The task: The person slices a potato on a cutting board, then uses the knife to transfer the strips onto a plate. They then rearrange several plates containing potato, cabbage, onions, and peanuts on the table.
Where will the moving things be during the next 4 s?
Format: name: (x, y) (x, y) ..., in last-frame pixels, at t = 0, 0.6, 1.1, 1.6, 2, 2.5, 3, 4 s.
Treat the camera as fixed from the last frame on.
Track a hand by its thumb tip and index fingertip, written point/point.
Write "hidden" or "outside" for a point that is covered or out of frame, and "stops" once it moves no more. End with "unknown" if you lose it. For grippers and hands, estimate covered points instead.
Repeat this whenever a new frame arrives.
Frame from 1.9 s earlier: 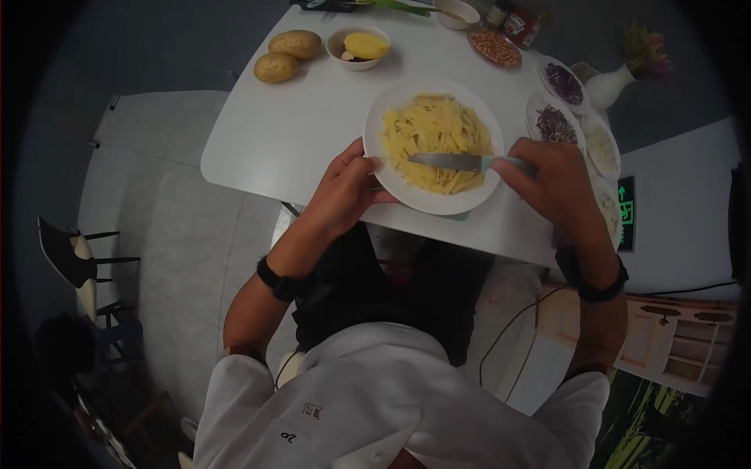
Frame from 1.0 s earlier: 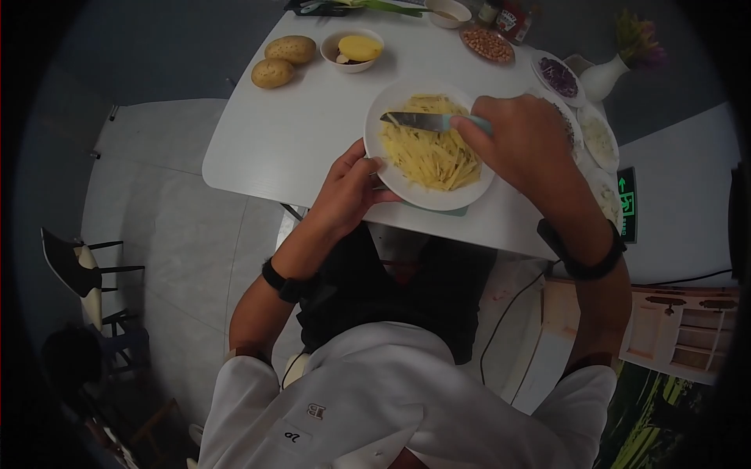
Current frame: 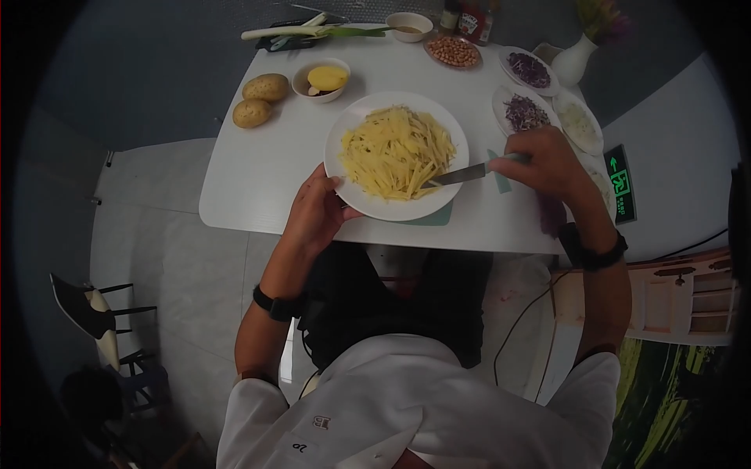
white plate of potato strips: (397, 155) (391, 148) (357, 114) (376, 129) (384, 137) (393, 146) (391, 148) (407, 107)
knife with teal handle: (485, 169) (508, 119) (453, 154) (445, 126) (444, 133) (434, 129) (470, 140) (476, 137)
left hand: (338, 179)/(354, 157) (333, 174)/(348, 153) (301, 146)/(314, 124) (319, 155)/(334, 136) (328, 164)/(343, 142) (338, 168)/(352, 149) (340, 170)/(353, 151) (376, 116)/(381, 111)
right hand: (492, 165)/(517, 165) (520, 126)/(519, 144) (472, 169)/(467, 174) (468, 153)/(460, 127) (467, 159)/(456, 131) (464, 137)/(455, 146) (498, 146)/(489, 158) (500, 150)/(490, 160)

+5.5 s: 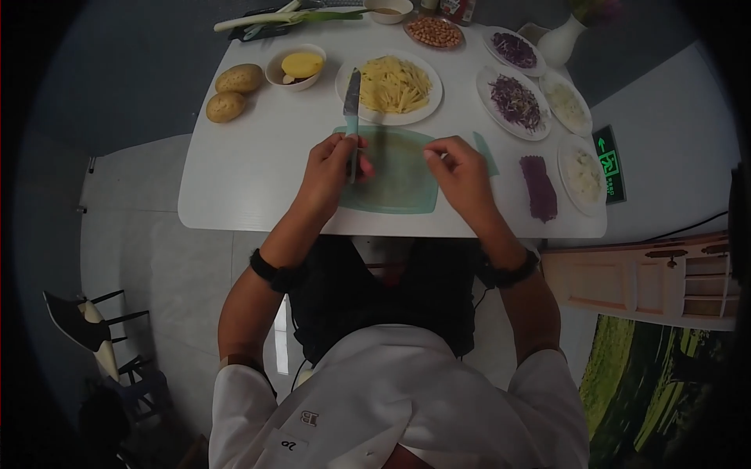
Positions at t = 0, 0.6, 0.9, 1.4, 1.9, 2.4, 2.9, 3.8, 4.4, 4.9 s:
knife with teal handle: (352, 121) (359, 124) (366, 123) (356, 115) (346, 110) (351, 105) (356, 105) (379, 125) (398, 154) (428, 145)
left hand: (352, 134)/(366, 144) (354, 140)/(365, 153) (359, 142)/(366, 154) (343, 138)/(339, 124) (327, 144)/(326, 107) (327, 139)/(336, 99) (331, 140)/(340, 99) (390, 162)/(383, 151) (391, 190)/(383, 167) (414, 195)/(406, 168)
right hand: (425, 155)/(425, 151) (415, 125)/(405, 113) (407, 105)/(394, 97) (413, 103)/(408, 88) (421, 120)/(409, 106) (387, 112)/(379, 90) (388, 114)/(387, 87) (404, 157)/(407, 150) (412, 166)/(409, 161) (413, 159)/(400, 161)

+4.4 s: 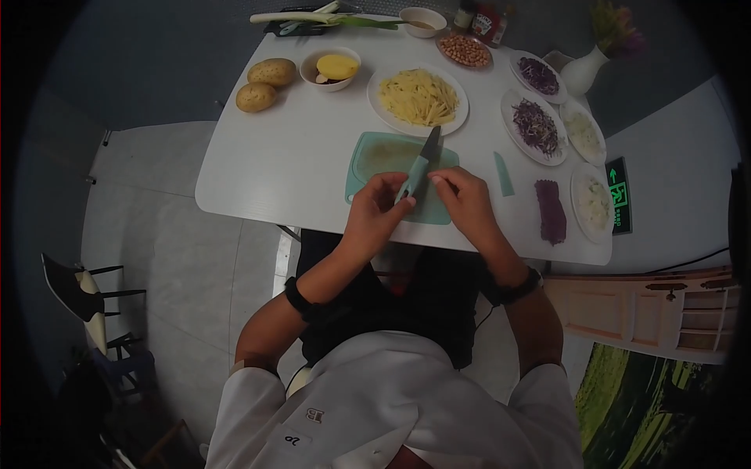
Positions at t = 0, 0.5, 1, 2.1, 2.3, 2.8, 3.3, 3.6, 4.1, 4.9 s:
knife with teal handle: (421, 164) (451, 159) (435, 169) (504, 182) stops
left hand: (413, 198)/(407, 175) (435, 205)/(430, 178) (365, 190)/(365, 169) (359, 185)/(354, 163) (361, 187)/(356, 162) (359, 185)/(348, 158) (363, 191)/(354, 163) (362, 192)/(354, 161) (350, 193)/(341, 177) (342, 202)/(322, 213)
right hand: (435, 178)/(432, 172) (437, 171)/(424, 172) (455, 186)/(456, 160) (503, 196)/(518, 181) (488, 192)/(501, 177) (462, 118)/(459, 127) (466, 117)/(464, 120) (471, 124)/(473, 124) (513, 212)/(523, 231) (516, 222)/(516, 235)

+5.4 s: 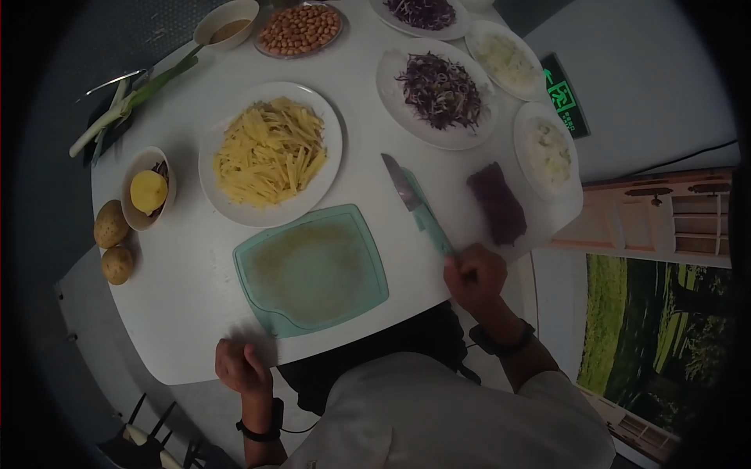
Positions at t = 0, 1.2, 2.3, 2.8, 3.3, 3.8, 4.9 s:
knife with teal handle: (420, 208) (417, 203) (450, 235) (458, 264) (456, 269) (456, 265) (424, 235)
teal knife sheath: (414, 188) (414, 188) (414, 188) (414, 188) (414, 200) (415, 197) (413, 209)
left hand: (243, 342)/(245, 353) (246, 332)/(246, 354) (328, 359)/(317, 358) (377, 276)/(405, 239) (379, 212)/(405, 177) (374, 206)/(401, 175) (374, 220)/(407, 187)
right hand: (444, 257)/(463, 267) (423, 236)/(444, 212) (455, 256)/(460, 234) (466, 281)/(471, 267) (463, 286)/(466, 274) (465, 279)/(466, 268) (424, 254)/(439, 241)

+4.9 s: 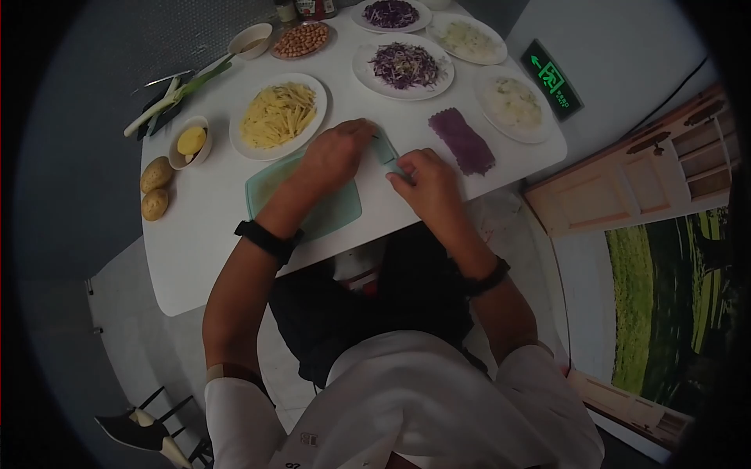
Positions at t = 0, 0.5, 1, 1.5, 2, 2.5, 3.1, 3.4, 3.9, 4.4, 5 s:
white plate of potato strips: (278, 116) (278, 116) (278, 116) (278, 116) (278, 115) (280, 113) (283, 111) (285, 105) stops
knife with teal handle: (393, 166) (377, 173) (377, 173) (377, 173) (377, 173) (377, 173) (377, 173) (377, 173) (377, 173) (377, 173) (334, 200)
teal knife sheath: (383, 147) (362, 148) (362, 148) (362, 148) (362, 148) (362, 148) (362, 148) (362, 148) (362, 148) (362, 148) (320, 176)
teal cutting board: (306, 197) (306, 197) (306, 197) (306, 197) (306, 197) (306, 197) (306, 197) (306, 197) (306, 197) (306, 197) (249, 233)
folded purple cloth: (461, 142) (449, 130) (425, 159) (432, 168) stops
plate of mixed purple and white cabbage shreds: (404, 67) (404, 67) (404, 67) (404, 67) (391, 67) (372, 66) (390, 70) (387, 68) (382, 67) stops
left hand: (348, 150)/(372, 125) (333, 203)/(349, 158) (279, 245)/(270, 211) (211, 185)/(219, 173) (229, 155)/(240, 154) (228, 149)/(240, 148) (232, 145)/(247, 144) (235, 140)/(246, 137) (229, 142)/(240, 137) (285, 243)/(250, 201) (275, 287)/(239, 255)
right hand: (391, 177)/(401, 164) (437, 157)/(447, 139) (426, 178)/(430, 154) (439, 90)/(436, 98) (425, 90)/(425, 91) (407, 87)/(407, 86) (428, 93)/(428, 94) (423, 89)/(422, 91) (421, 87)/(420, 89) (371, 226)/(369, 208) (345, 232)/(348, 216)

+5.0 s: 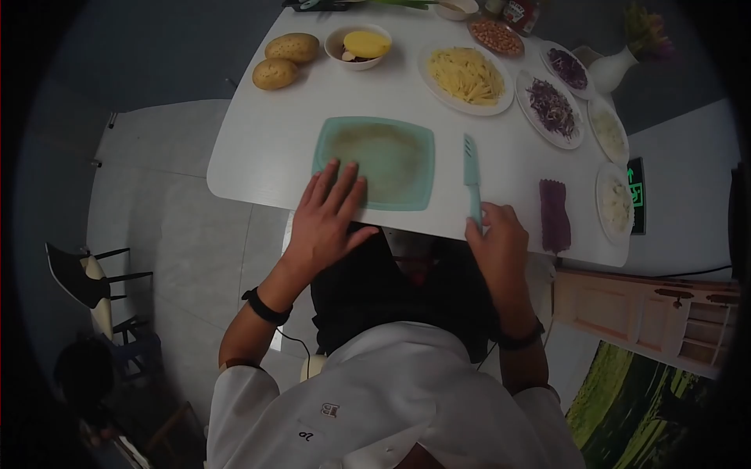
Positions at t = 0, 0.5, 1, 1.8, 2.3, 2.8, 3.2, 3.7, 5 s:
knife with teal handle: (474, 188) (375, 154) (369, 149) stops
teal knife sheath: (471, 159) (369, 125) stops
teal cutting board: (374, 163) (305, 152) stops
folded purple cloth: (554, 216) (554, 216) (549, 202) (234, 129) (230, 148) stops
plate of mixed purple and white cabbage shreds: (550, 109) (550, 109) (550, 109) (550, 109) (550, 109) (550, 109) (550, 109) (550, 109) (568, 148)
plate of chopped onion with green bits: (615, 204) (615, 204) (615, 204) (615, 204) (615, 204) (615, 204) (614, 203) (549, 195) (509, 174)
left hand: (374, 229)/(360, 178) (316, 210)/(292, 167) (408, 236)/(400, 185) (386, 215)/(390, 180) (392, 216)/(394, 182) (452, 236)/(470, 199) (455, 227)/(467, 196) (461, 228)/(470, 184) (466, 228)/(452, 152)
right hand: (472, 220)/(482, 209) (397, 189)/(411, 174) (547, 226)/(553, 199) (216, 160)/(224, 146) (277, 187)/(285, 172) (616, 245)/(610, 245) (621, 237)/(617, 240) (572, 234)/(567, 235) (592, 182)/(587, 182)

